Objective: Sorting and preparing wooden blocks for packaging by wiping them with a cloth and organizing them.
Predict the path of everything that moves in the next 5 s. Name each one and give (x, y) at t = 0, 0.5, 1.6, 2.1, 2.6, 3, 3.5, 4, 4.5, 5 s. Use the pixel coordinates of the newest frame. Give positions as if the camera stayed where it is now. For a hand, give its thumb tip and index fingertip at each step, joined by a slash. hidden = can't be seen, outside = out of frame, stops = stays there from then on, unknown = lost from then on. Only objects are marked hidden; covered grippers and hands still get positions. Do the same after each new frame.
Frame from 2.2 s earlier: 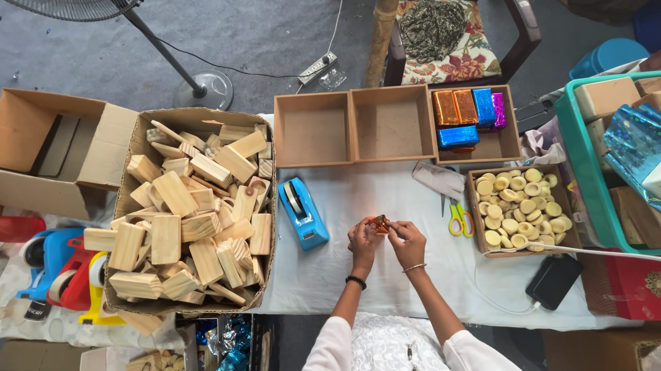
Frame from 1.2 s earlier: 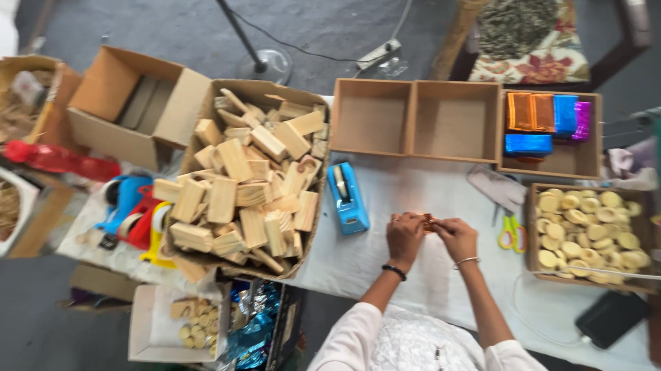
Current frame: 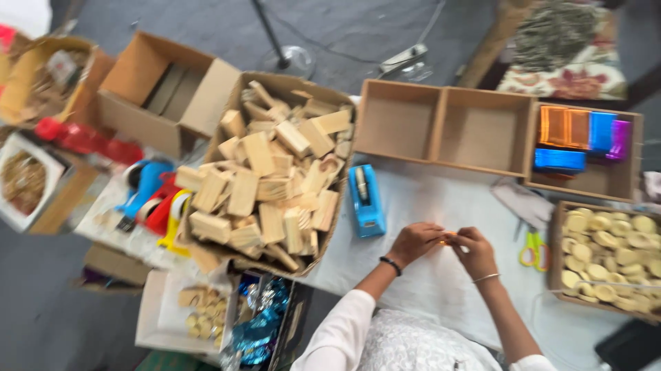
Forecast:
orange foil-wrapped block: (445, 239) (443, 233) (446, 223) (449, 224) (430, 235) (445, 226) (438, 228) (438, 218) (444, 214) (468, 238)
left hand: (443, 240)/(445, 235) (439, 242)/(438, 234) (447, 230)/(445, 221) (448, 232)/(447, 225) (427, 219)/(427, 210) (435, 233)/(437, 223) (437, 239)/(435, 229) (437, 228)/(431, 218) (443, 227)/(457, 217) (462, 268)/(486, 265)
right hand: (451, 243)/(449, 235) (458, 253)/(445, 238) (375, 215)/(378, 219) (377, 217)/(381, 217) (374, 223)/(378, 221) (399, 226)/(395, 223) (447, 229)/(446, 226) (443, 262)/(464, 253) (496, 247)/(485, 257) (490, 250)/(477, 261)

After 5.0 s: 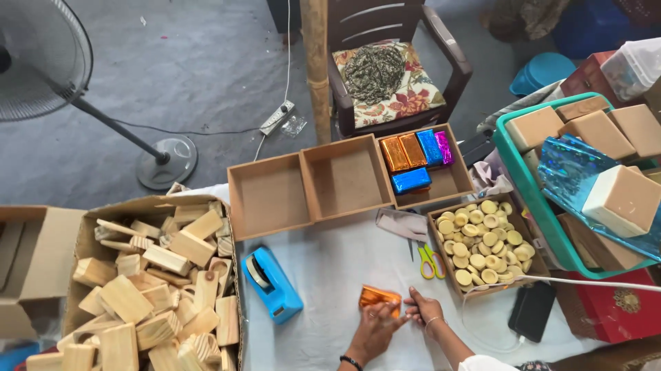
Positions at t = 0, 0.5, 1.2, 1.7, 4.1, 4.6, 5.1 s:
orange foil-wrapped block: (379, 300) (389, 293) (447, 177) (451, 183) stops
wooden block with two round holes: hidden hidden hidden hidden hidden outside (223, 345)
left hand: (390, 327)/(406, 315) (379, 302)/(386, 279) (450, 188)/(442, 165) (425, 226)/(424, 210) outside outside (219, 326)/(235, 305)

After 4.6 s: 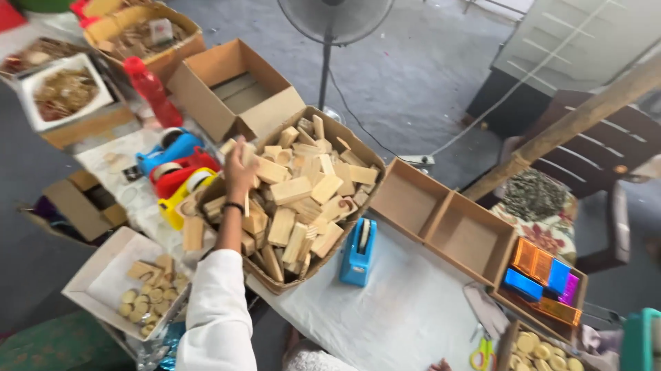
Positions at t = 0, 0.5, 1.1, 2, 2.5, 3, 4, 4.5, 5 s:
wooden block with two round holes: (238, 153) (370, 235) (408, 312) (428, 329) (428, 329) (428, 329) (424, 312) (423, 319) (426, 320)
plain wooden block: hidden (387, 276) (441, 324) (465, 339) (465, 339) (465, 339) hidden hidden (477, 308)
white wiping cloth: (485, 310) (485, 310) (485, 310) (485, 310) (485, 310) (485, 310) (449, 309) (451, 308) (458, 313)
left hand: (258, 160)/(241, 137) (363, 225)/(378, 225) (394, 315)/(389, 308) (212, 357)/(207, 357) (201, 311)/(202, 306) (217, 246)/(193, 229) (410, 309)/(417, 297) (414, 306)/(414, 311) (416, 305)/(418, 310)

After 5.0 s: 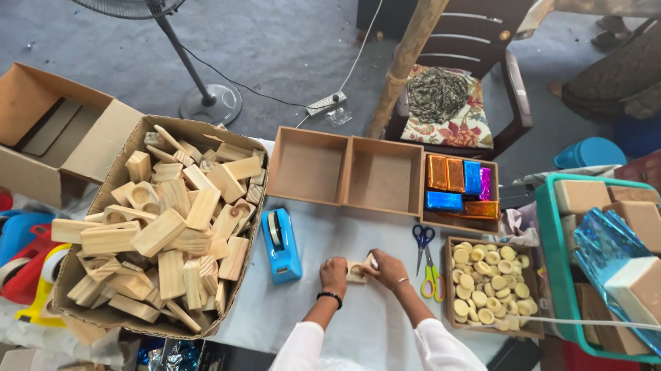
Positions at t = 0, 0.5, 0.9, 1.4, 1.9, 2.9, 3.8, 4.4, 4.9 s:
wooden block with two round holes: (353, 272) (348, 282) (353, 294) (361, 282) (357, 285) (368, 281) (349, 296) (342, 296) (349, 287)
plain wooden block: (372, 262) (372, 302) (381, 321) (375, 301) stops
white wiping cloth: (372, 258) (385, 283) (396, 305) (428, 264) (382, 286) (396, 296) (355, 284) (346, 295) (367, 293)
left hand: (338, 264)/(342, 268) (339, 273)/(346, 263) (353, 303)/(351, 275) (360, 298)/(355, 269) (352, 301)/(350, 270) (363, 300)/(358, 267) (343, 285)/(353, 291) (337, 292)/(342, 290) (339, 293)/(338, 281)
right hand: (360, 265)/(373, 258) (374, 306)/(381, 270) (381, 292)/(376, 310) (422, 264)/(424, 269) (352, 318)/(376, 285) (383, 312)/(384, 289) (340, 318)/(346, 284) (333, 309)/(349, 285) (362, 289)/(369, 276)

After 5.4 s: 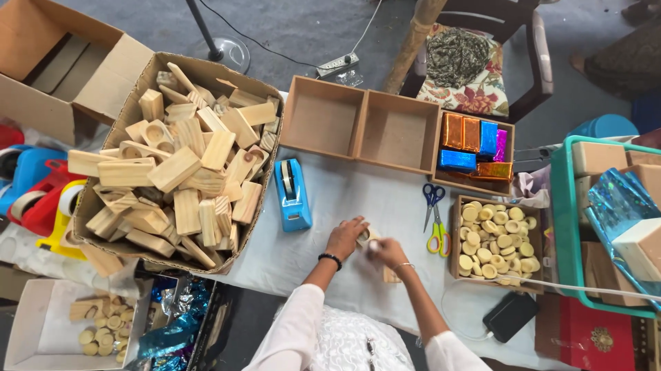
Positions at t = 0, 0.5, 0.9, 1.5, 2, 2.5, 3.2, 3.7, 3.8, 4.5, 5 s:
wooden block with two round holes: (366, 238) (373, 220) (355, 225) (361, 227) (377, 235) (368, 233) (342, 241) (345, 242) (350, 240) (353, 239) (373, 240)
white wiping cloth: (375, 247) (362, 220) (357, 223) (364, 233) (392, 229) (421, 242) (344, 236) (348, 237) (354, 231) (363, 242) (396, 223)
left hand: (353, 236)/(366, 220) (358, 230)/(357, 213) (358, 232)/(356, 216) (353, 223)/(353, 223) (363, 235)/(369, 227) (354, 244)/(355, 223) (346, 250)/(344, 229) (349, 249)/(348, 229) (350, 252)/(347, 228) (344, 249)/(345, 227) (363, 237)/(366, 237)
right hand: (372, 252)/(371, 250) (366, 231)/(360, 217) (359, 227)/(359, 230) (375, 224)/(372, 222) (398, 243)/(387, 216) (420, 246)/(424, 226) (348, 245)/(350, 245) (355, 239)/(356, 237) (358, 236)/(357, 232) (364, 234)/(365, 236) (385, 231)/(389, 222)

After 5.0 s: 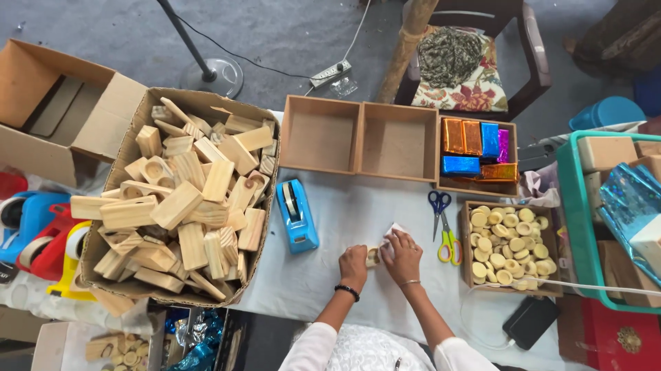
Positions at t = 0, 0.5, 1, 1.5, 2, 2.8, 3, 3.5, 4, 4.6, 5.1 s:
wooden block with two round holes: (371, 257) (370, 259) (371, 254) (371, 255) (371, 250) (364, 263) (366, 262) (366, 262) (367, 266) (366, 259) (358, 255)
white wiping cloth: (393, 238) (405, 239) (418, 240) (430, 241) (400, 232) (434, 245) (384, 252) (367, 246) (428, 250) (395, 254) (367, 251)
left hand: (360, 255)/(364, 254) (358, 263)/(363, 253) (365, 269)/(363, 243) (364, 266)/(363, 239) (363, 265)/(361, 241) (354, 251)/(350, 245) (365, 273)/(360, 252) (357, 265)/(355, 256) (359, 268)/(355, 256) (356, 257)/(356, 244) (351, 262)/(353, 243)
right hand: (382, 248)/(385, 237) (376, 252)/(377, 231) (395, 265)/(397, 243) (431, 234)/(430, 245) (374, 262)/(388, 236) (443, 253)/(436, 243) (390, 271)/(387, 240) (376, 255)/(359, 234) (440, 251)/(429, 233) (394, 257)/(395, 248) (368, 257)/(369, 256)

